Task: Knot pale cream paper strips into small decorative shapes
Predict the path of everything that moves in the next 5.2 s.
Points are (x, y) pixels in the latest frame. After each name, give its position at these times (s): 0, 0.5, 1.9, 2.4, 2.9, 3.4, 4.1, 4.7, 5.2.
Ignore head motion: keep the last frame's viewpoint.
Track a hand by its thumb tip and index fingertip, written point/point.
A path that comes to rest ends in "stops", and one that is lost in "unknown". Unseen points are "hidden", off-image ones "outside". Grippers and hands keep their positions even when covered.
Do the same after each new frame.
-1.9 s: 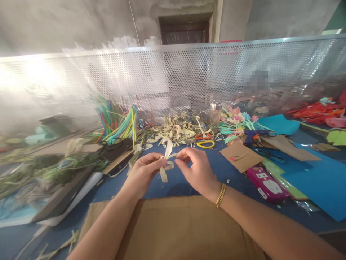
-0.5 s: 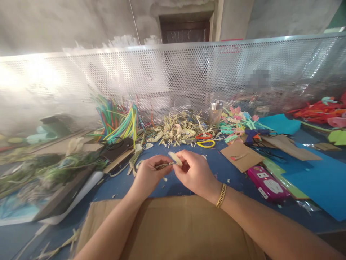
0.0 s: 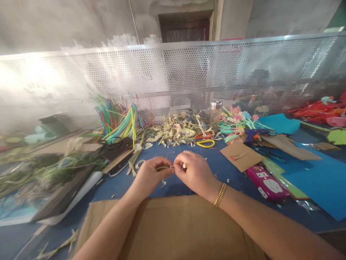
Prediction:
pale cream paper strip knot: (172, 166) (172, 166) (171, 159) (173, 162) (182, 180) (168, 157) (167, 154) (166, 152) (162, 152)
left hand: (178, 170)/(174, 170) (177, 169)/(174, 170) (171, 161)/(167, 162) (175, 167)/(174, 168) (183, 183)/(182, 185) (172, 161)/(168, 157) (168, 157)/(169, 154) (168, 157)/(166, 155) (165, 155)/(164, 152)
right hand: (178, 164)/(177, 168) (179, 165)/(178, 168) (177, 161)/(180, 165) (177, 159)/(174, 158) (183, 146)/(186, 150) (175, 160)/(176, 158) (172, 164)/(177, 159) (173, 165)/(177, 164) (166, 185)/(173, 188)

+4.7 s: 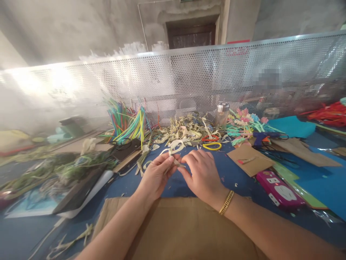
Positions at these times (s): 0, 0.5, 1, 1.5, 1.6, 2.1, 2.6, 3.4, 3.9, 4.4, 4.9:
pale cream paper strip knot: (173, 154) (169, 154) (174, 157) (179, 161) (179, 163) (181, 169) (181, 167) (177, 163) (176, 160) (178, 161) (181, 161)
left hand: (175, 159)/(173, 156) (172, 156)/(171, 154) (176, 159)/(176, 159) (178, 162)/(180, 163) (180, 163)/(181, 166) (184, 166)/(182, 171) (182, 162)/(184, 167) (179, 162)/(176, 165) (178, 159)/(174, 163) (181, 165)/(176, 164) (181, 163)/(177, 161)
right hand: (180, 167)/(184, 166) (173, 186)/(180, 190) (180, 168)/(178, 167) (184, 162)/(186, 174) (185, 157)/(183, 162) (186, 159)/(188, 164) (183, 159)/(184, 164) (181, 165)/(184, 169) (185, 160)/(189, 167) (188, 155)/(188, 152) (188, 156)/(187, 158)

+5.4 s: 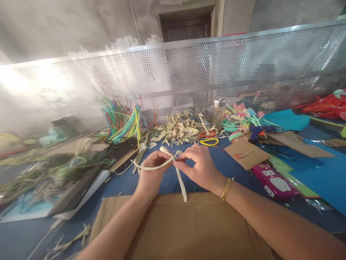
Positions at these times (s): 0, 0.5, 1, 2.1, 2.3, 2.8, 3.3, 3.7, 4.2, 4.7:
left hand: (176, 161)/(169, 160) (179, 163)/(176, 158) (175, 160)/(173, 154) (180, 163)/(177, 160) (178, 163)/(175, 162) (177, 161)/(176, 159) (176, 157)/(175, 155) (177, 160)/(177, 159) (179, 161)/(179, 157) (180, 161)/(180, 157)
right hand: (175, 164)/(180, 165) (180, 162)/(183, 166) (182, 158)/(183, 161) (179, 163)/(182, 167) (178, 165)/(182, 169) (178, 166)/(183, 172) (180, 157)/(180, 158) (182, 158)/(183, 162) (182, 158)/(184, 163) (180, 159)/(178, 160)

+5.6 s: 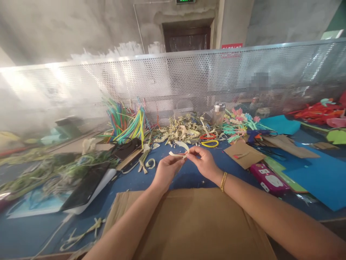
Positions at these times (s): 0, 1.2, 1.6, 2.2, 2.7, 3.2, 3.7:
left hand: (187, 159)/(187, 158) (185, 160)/(182, 159) (183, 160)/(181, 160) (180, 157)/(182, 155) (180, 155)/(179, 156) (179, 154)/(178, 159) (181, 156)/(179, 158)
right hand: (188, 154)/(187, 156) (184, 161)/(184, 161) (184, 164)/(184, 165) (188, 157)/(189, 159) (184, 162)/(186, 157) (186, 158)/(184, 159) (185, 160)/(182, 161)

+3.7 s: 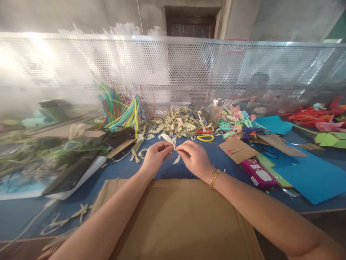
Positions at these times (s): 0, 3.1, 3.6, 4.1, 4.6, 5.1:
pale cream paper strip knot: (174, 147) (180, 153) (179, 150) (178, 148) (175, 147) (175, 147)

